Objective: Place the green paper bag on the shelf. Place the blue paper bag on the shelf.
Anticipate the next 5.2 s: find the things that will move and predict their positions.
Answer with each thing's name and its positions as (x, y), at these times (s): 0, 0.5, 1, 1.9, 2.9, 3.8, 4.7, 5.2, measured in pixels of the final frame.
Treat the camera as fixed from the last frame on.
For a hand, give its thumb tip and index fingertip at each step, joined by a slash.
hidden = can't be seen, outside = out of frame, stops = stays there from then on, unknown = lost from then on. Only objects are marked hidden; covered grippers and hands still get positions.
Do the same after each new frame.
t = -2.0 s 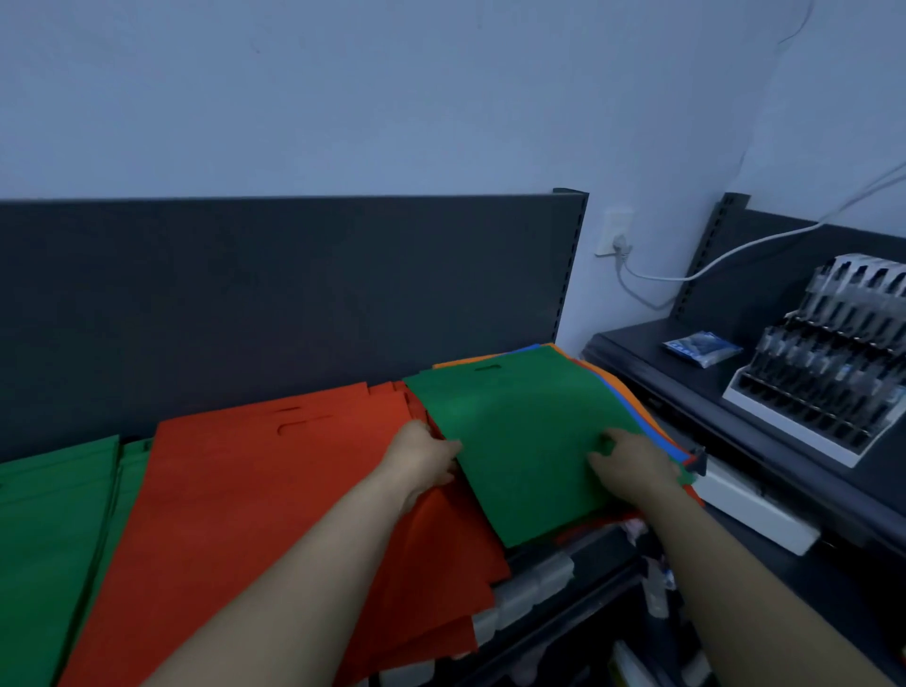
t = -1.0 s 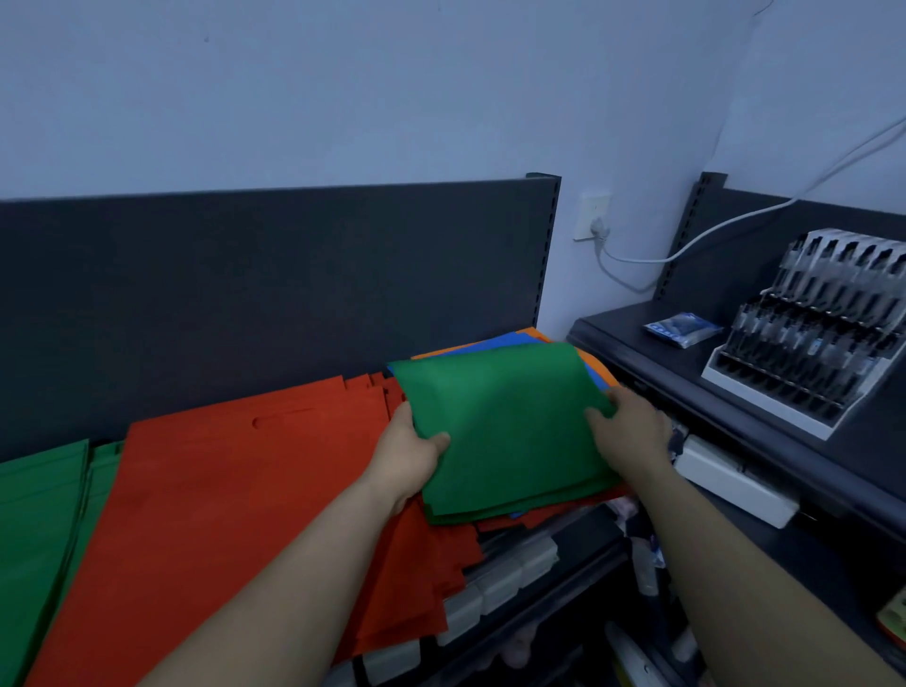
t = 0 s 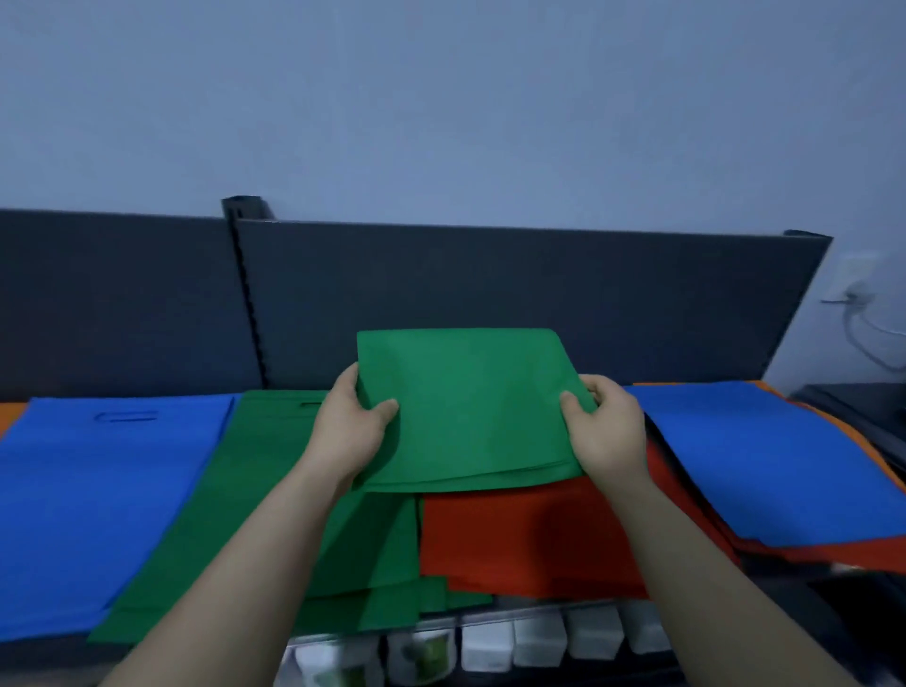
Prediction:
small bunch of green bags: (467, 408) (292, 489) (284, 479) hidden hidden hidden hidden hidden
small bunch of blue bags: (764, 456) (764, 456) (764, 456) (759, 456) (731, 458) (751, 360) (244, 407) (81, 464)
left hand: (393, 401)/(385, 367) (199, 508)/(189, 478) (391, 426)/(384, 400) (687, 446)/(655, 449) (670, 458)/(641, 429) (654, 346)/(655, 327) (70, 422)/(86, 386) outside
right hand: (566, 395)/(565, 387) (395, 489)/(412, 464) (564, 464)/(577, 444) (803, 486)/(805, 469) (799, 479)/(809, 481) (860, 343)/(852, 344) (328, 372)/(343, 353) (153, 437)/(181, 423)

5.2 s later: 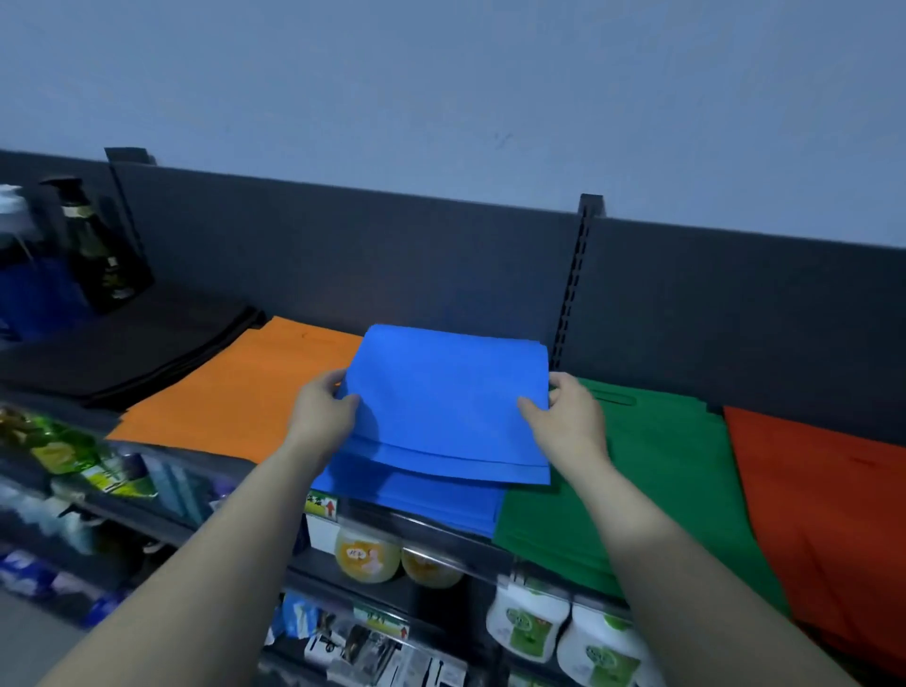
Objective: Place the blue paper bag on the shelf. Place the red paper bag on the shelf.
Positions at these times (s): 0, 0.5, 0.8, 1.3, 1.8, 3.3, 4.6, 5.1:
small bunch of blue bags: (446, 401) (426, 413) stops
left hand: (353, 389)/(359, 368) (345, 403)/(341, 379) (475, 391)/(473, 367) (770, 465)/(763, 438) outside outside (876, 539)/(804, 486) outside
right hand: (523, 396)/(535, 389) (511, 438)/(526, 422) (629, 450)/(649, 427) outside outside outside outside outside

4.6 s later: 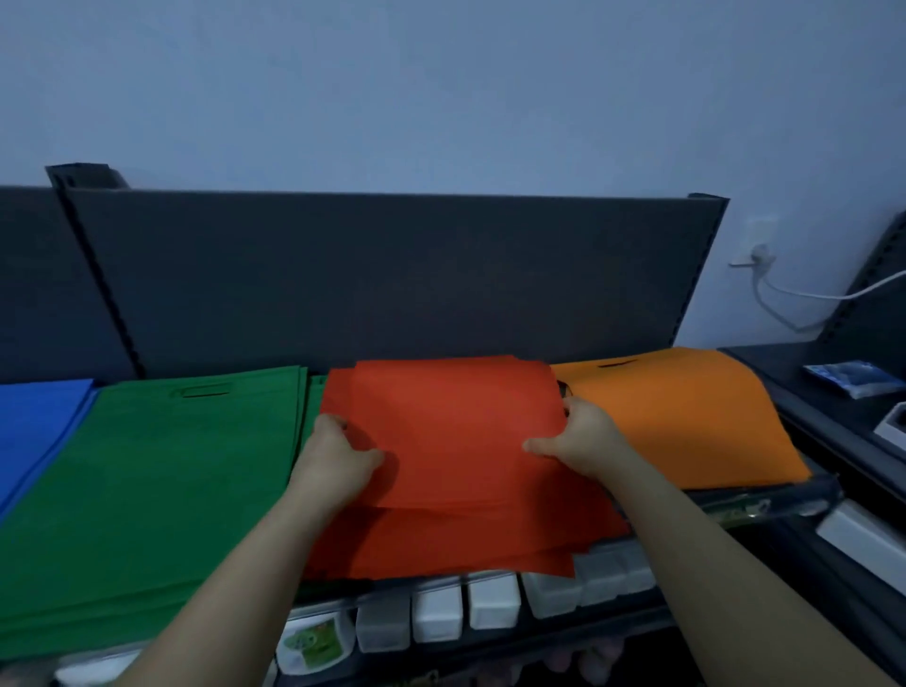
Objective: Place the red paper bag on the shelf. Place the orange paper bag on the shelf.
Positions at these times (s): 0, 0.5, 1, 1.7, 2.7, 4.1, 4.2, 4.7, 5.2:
small bunch of red bags: (450, 436) (427, 449) (427, 449) (427, 449) (427, 449) hidden hidden hidden hidden
small bunch of orange bags: (687, 418) (687, 418) (668, 419) (664, 402) (609, 420) outside outside outside outside
left hand: (382, 453)/(343, 424) (502, 413)/(474, 392) (586, 426)/(590, 426) (613, 373)/(593, 344) (573, 380)/(556, 331) outside outside outside outside
right hand: (520, 448)/(539, 423) (607, 433)/(639, 402) (692, 460)/(691, 454) (738, 432)/(763, 420) (742, 477)/(755, 478) outside outside outside outside

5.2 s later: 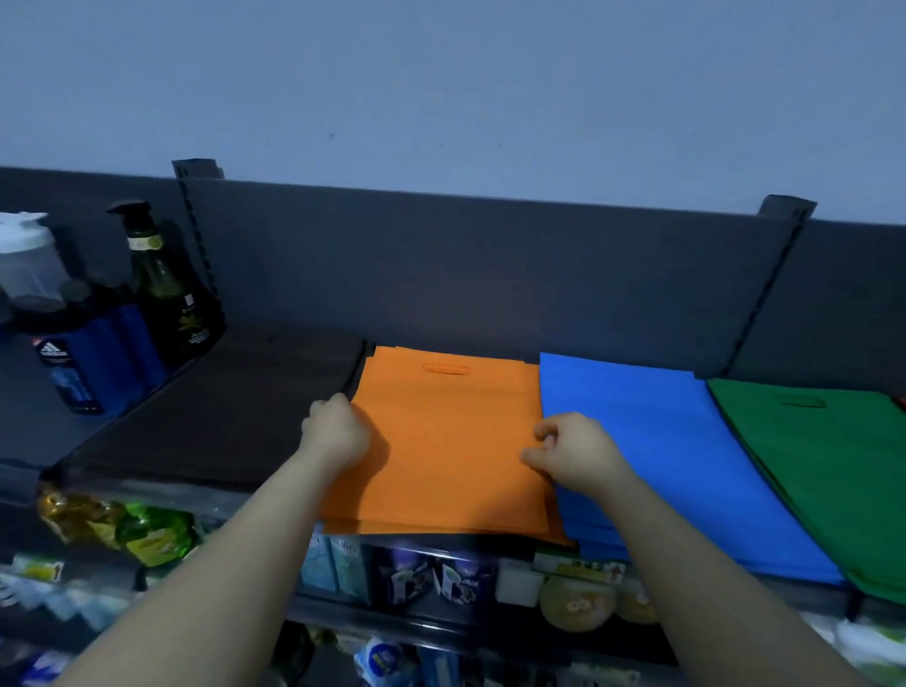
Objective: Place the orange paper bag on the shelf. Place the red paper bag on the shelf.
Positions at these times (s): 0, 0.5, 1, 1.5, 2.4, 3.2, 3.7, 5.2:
small bunch of orange bags: (446, 442) (393, 426) (393, 426) hidden hidden hidden hidden hidden
left hand: (354, 423)/(345, 414) (567, 401)/(561, 370) outside/(901, 427) outside outside outside outside outside
right hand: (524, 452)/(542, 447) (724, 441)/(733, 412) outside outside outside outside outside outside

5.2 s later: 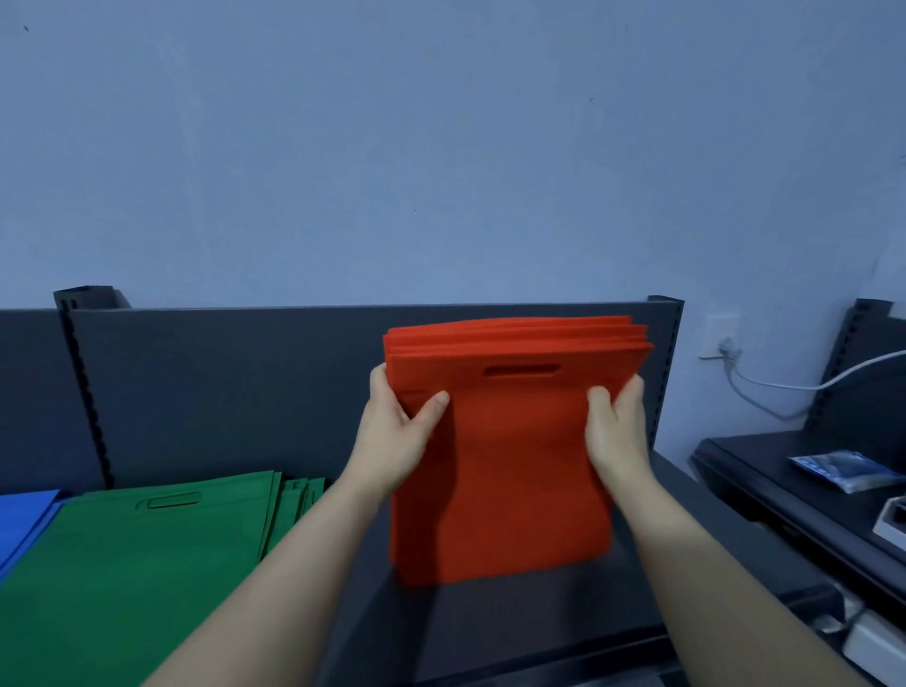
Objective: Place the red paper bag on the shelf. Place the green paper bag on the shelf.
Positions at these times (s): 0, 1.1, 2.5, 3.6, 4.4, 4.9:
thick stack of red bags: (507, 450) (512, 431) (550, 529) (579, 535) (601, 519) (601, 519)
thick stack of green bags: (134, 588) (134, 588) (134, 588) (134, 588) (134, 588) (178, 622)
left hand: (444, 395)/(412, 369) (437, 362)/(423, 341) (478, 514)/(485, 518) (518, 533)/(509, 502) (279, 516)/(267, 493) outside
right hand: (598, 392)/(598, 380) (595, 372)/(600, 348) (612, 481)/(617, 485) (674, 521)/(675, 500) (442, 499)/(459, 473) (252, 566)/(307, 562)

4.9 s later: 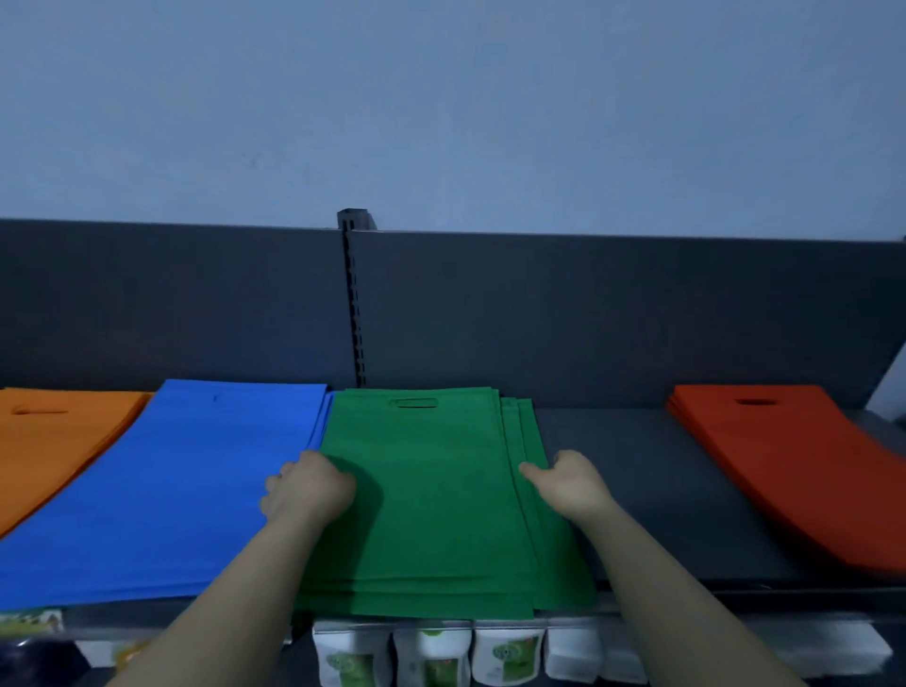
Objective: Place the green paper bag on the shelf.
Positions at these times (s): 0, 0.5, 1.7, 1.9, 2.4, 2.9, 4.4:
thick stack of green bags: (432, 499) (458, 502) (511, 384) (519, 395) (528, 422) (532, 421) (546, 479)
left hand: (334, 479)/(313, 474) (357, 478)/(350, 472) (434, 358)/(421, 339) (449, 331)/(406, 307) (452, 336)/(421, 304) (451, 342)/(427, 310) (469, 460)/(469, 431)
right hand: (525, 463)/(555, 467) (496, 498)/(543, 488) (602, 373)/(609, 348) (608, 335)/(639, 318) (629, 332)/(661, 308) (642, 344)/(679, 312) (611, 436)/(618, 440)

